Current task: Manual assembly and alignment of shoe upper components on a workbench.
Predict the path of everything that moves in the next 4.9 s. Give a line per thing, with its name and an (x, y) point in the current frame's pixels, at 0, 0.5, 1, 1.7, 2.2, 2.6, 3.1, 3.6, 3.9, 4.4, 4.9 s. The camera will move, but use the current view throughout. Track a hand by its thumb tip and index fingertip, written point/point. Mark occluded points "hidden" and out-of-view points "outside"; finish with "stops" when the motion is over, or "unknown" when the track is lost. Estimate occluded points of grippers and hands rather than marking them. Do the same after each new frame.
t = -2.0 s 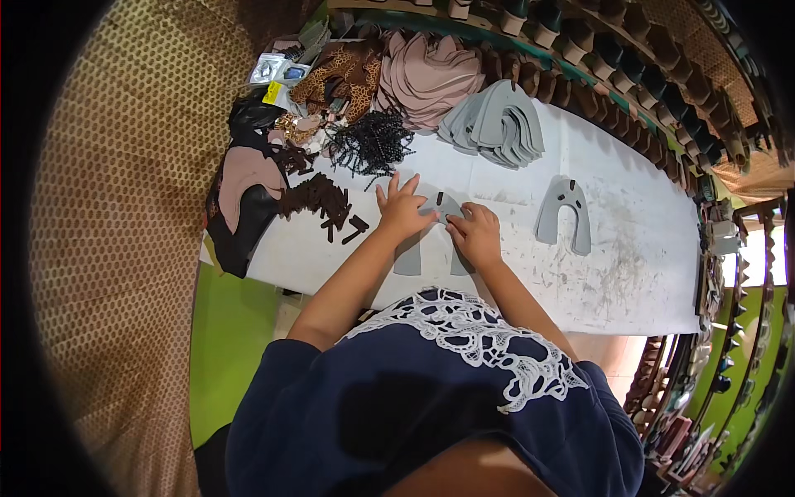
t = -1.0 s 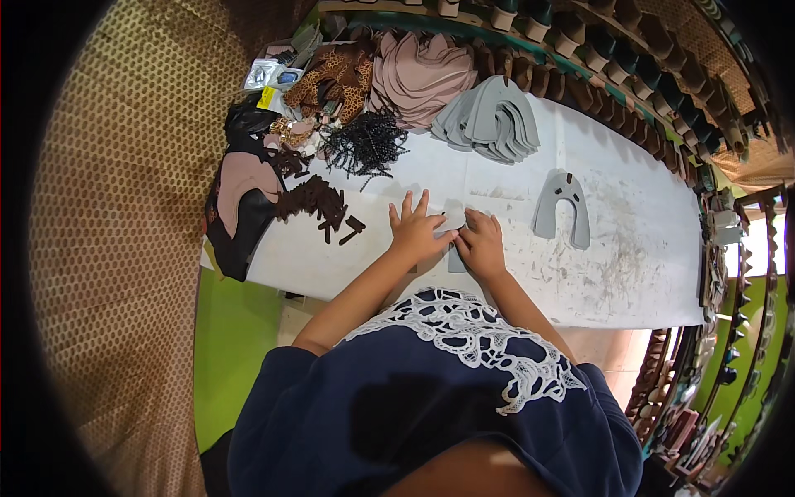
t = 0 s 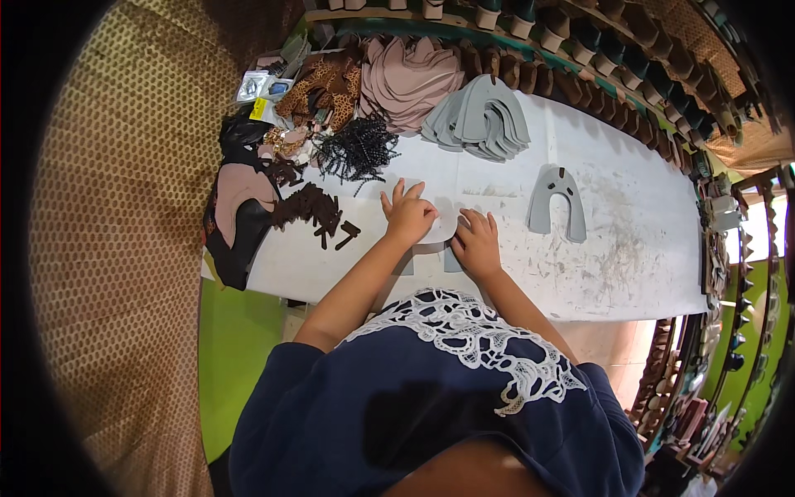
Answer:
gray U-shaped shoe upper: (442, 224) (436, 215) (434, 210) (432, 207) (428, 209) (425, 209) stops
short dark brown strip: (461, 220) (445, 218) (437, 215) (437, 215) (436, 215) (437, 214) hidden hidden hidden hidden hidden
short dark brown strip: (350, 229) (350, 229) (350, 229) (350, 229) (350, 229) (350, 229) (352, 227) (353, 225) (354, 229) (376, 222) (401, 235)
left hand: (434, 215)/(434, 216) (432, 213)/(429, 213) (421, 208)/(417, 211) (426, 211)/(419, 207) (427, 236)/(424, 207) (427, 241)/(421, 212) (369, 241)/(359, 225) (353, 247)/(350, 235) (353, 243)/(347, 231) (382, 231)/(379, 225) (405, 245)/(402, 241)
right hand: (455, 238)/(456, 230) (449, 238)/(450, 224) (443, 240)/(442, 220) (444, 239)/(442, 219) (444, 238)/(443, 216) (443, 240)/(442, 216) (400, 232)/(399, 221) (360, 227)/(358, 220) (364, 225)/(366, 221) (380, 225)/(383, 219) (403, 236)/(405, 230)

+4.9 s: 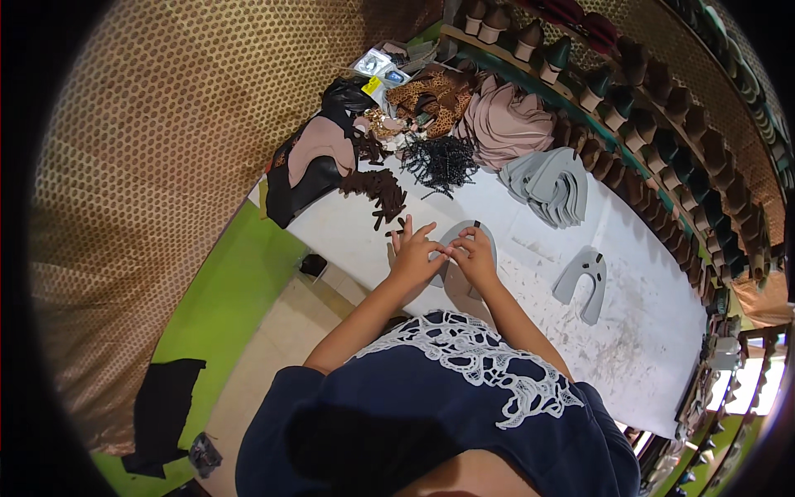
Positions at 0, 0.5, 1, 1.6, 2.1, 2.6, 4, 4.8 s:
gray U-shaped shoe upper: (473, 232) (473, 232) (473, 236) (472, 234) (468, 230) (465, 230) (455, 240) (460, 238)
left hand: (445, 260)/(444, 256) (451, 267)/(448, 265) (456, 243)/(452, 241) (456, 236)/(450, 237) (456, 243)/(457, 239) (451, 249)/(460, 239) (456, 260)/(453, 242) (457, 256)/(452, 242)
right hand: (447, 252)/(451, 248) (459, 260)/(461, 255) (481, 256)/(487, 240) (480, 253)/(491, 233) (472, 234)/(480, 226) (462, 235)/(467, 229) (457, 230)/(463, 231) (461, 228)/(466, 224)

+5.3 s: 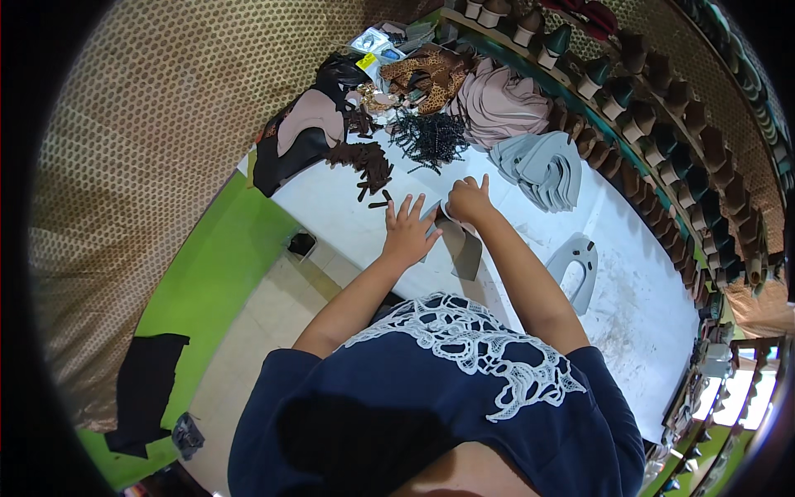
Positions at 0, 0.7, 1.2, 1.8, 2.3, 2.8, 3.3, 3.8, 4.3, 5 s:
right hand: (452, 207)/(457, 203) (452, 204)/(459, 199) (444, 216)/(461, 207) (460, 209)/(469, 196) (471, 243)/(475, 225) (470, 242)/(473, 223) (452, 225)/(450, 214) (450, 230)/(452, 212) (468, 242)/(482, 224) (467, 245)/(474, 230)

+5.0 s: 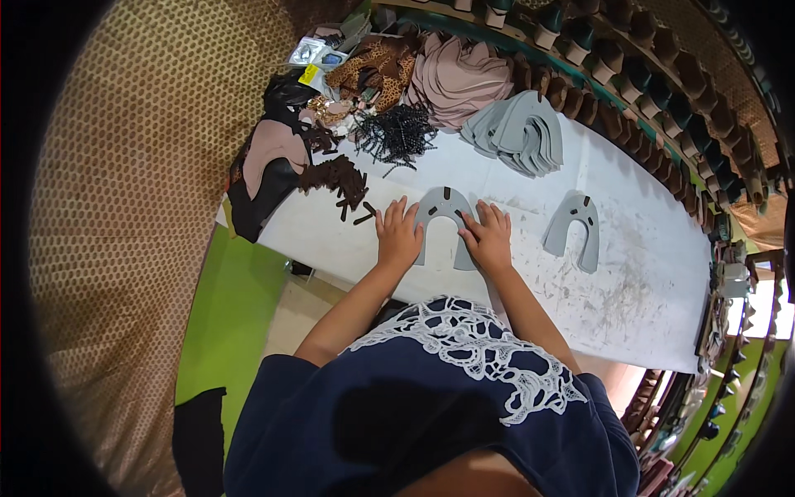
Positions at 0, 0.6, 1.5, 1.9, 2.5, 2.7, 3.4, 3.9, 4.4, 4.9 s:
gray U-shaped shoe upper: (445, 205) (442, 204) (443, 208) (447, 209) (525, 235) (586, 260) (593, 219) (591, 215) (582, 213) (582, 213)
short dark brown strip: (458, 214) (460, 216) (457, 214) (459, 214) (522, 242) (572, 266) (584, 222) stops
short dark brown strip: (432, 210) (432, 210) (432, 210) (436, 214) (502, 235) (559, 258) (573, 215) stops
left hand: (419, 225)/(414, 205) (423, 228)/(423, 207) (423, 226)/(418, 201) (425, 212)/(419, 207) (483, 226)/(476, 228) (534, 246)/(527, 245) (554, 208)/(549, 191) (561, 230)/(565, 206) (502, 228)/(498, 206) (495, 159)/(500, 149)
right hand: (462, 232)/(465, 215) (465, 236)/(466, 220) (463, 231)/(464, 211) (466, 223)/(473, 207) (531, 248)/(534, 246) (577, 273)/(580, 272) (587, 224)/(593, 220) (563, 232)/(572, 212) (533, 223)/(540, 206) (548, 167)/(552, 157)

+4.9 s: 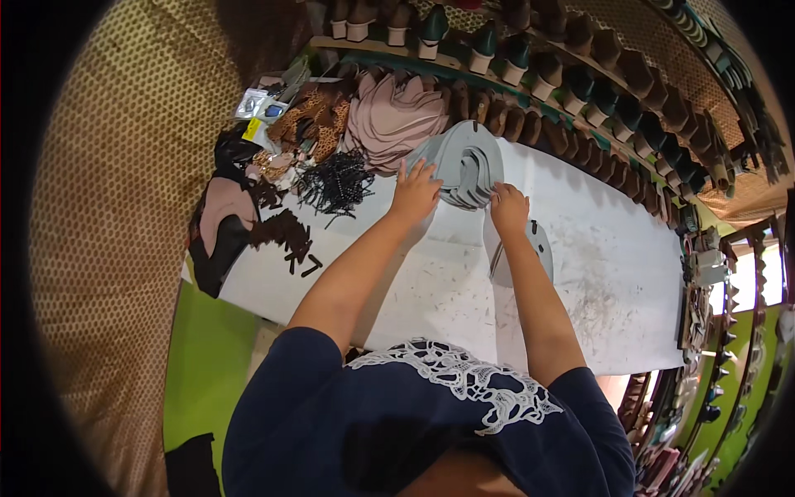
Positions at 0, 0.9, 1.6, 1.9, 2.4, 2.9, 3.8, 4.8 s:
gray U-shaped shoe upper: (472, 137) (475, 136) (466, 145) (398, 223) (393, 252) stops
short dark brown strip: hidden hidden hidden hidden (317, 258) (317, 258) (321, 257) (419, 259)
left hand: (435, 195)/(439, 184) (441, 178)/(440, 177) (410, 171)/(410, 165) (359, 252)/(358, 248) (400, 281)/(393, 253) (393, 290)/(380, 258) (324, 263)/(323, 260) (383, 271)/(380, 258)
right hand: (491, 194)/(495, 184) (497, 192)/(498, 185) (482, 188)/(486, 186) (436, 265)/(434, 259) (399, 282)/(407, 252) (408, 291)/(417, 264) (375, 271)/(374, 262) (420, 260)/(422, 257)

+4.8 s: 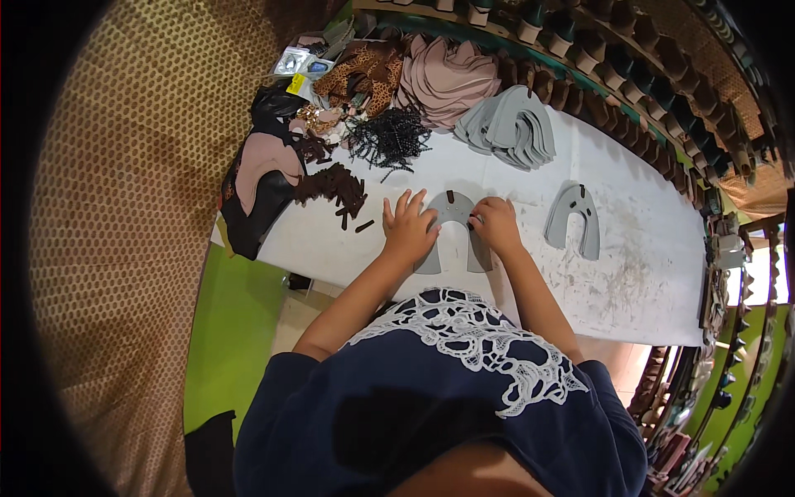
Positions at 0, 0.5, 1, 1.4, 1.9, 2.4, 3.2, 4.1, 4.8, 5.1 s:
gray U-shaped shoe upper: (451, 209) (451, 208) (455, 208) (459, 211) (462, 224) (462, 219) (459, 211) stops
left hand: (438, 229)/(435, 216) (443, 219)/(437, 193) (448, 217)/(437, 201) (457, 217)/(448, 208) (463, 229)/(455, 217) (460, 218)/(458, 213) (450, 210)/(449, 211) (456, 208)/(453, 206) (456, 231)/(460, 207) (455, 235)/(457, 207)
right hand: (475, 219)/(477, 216) (471, 215)/(470, 214) (468, 223)/(468, 219) (462, 233)/(466, 218) (471, 241)/(475, 222) stops

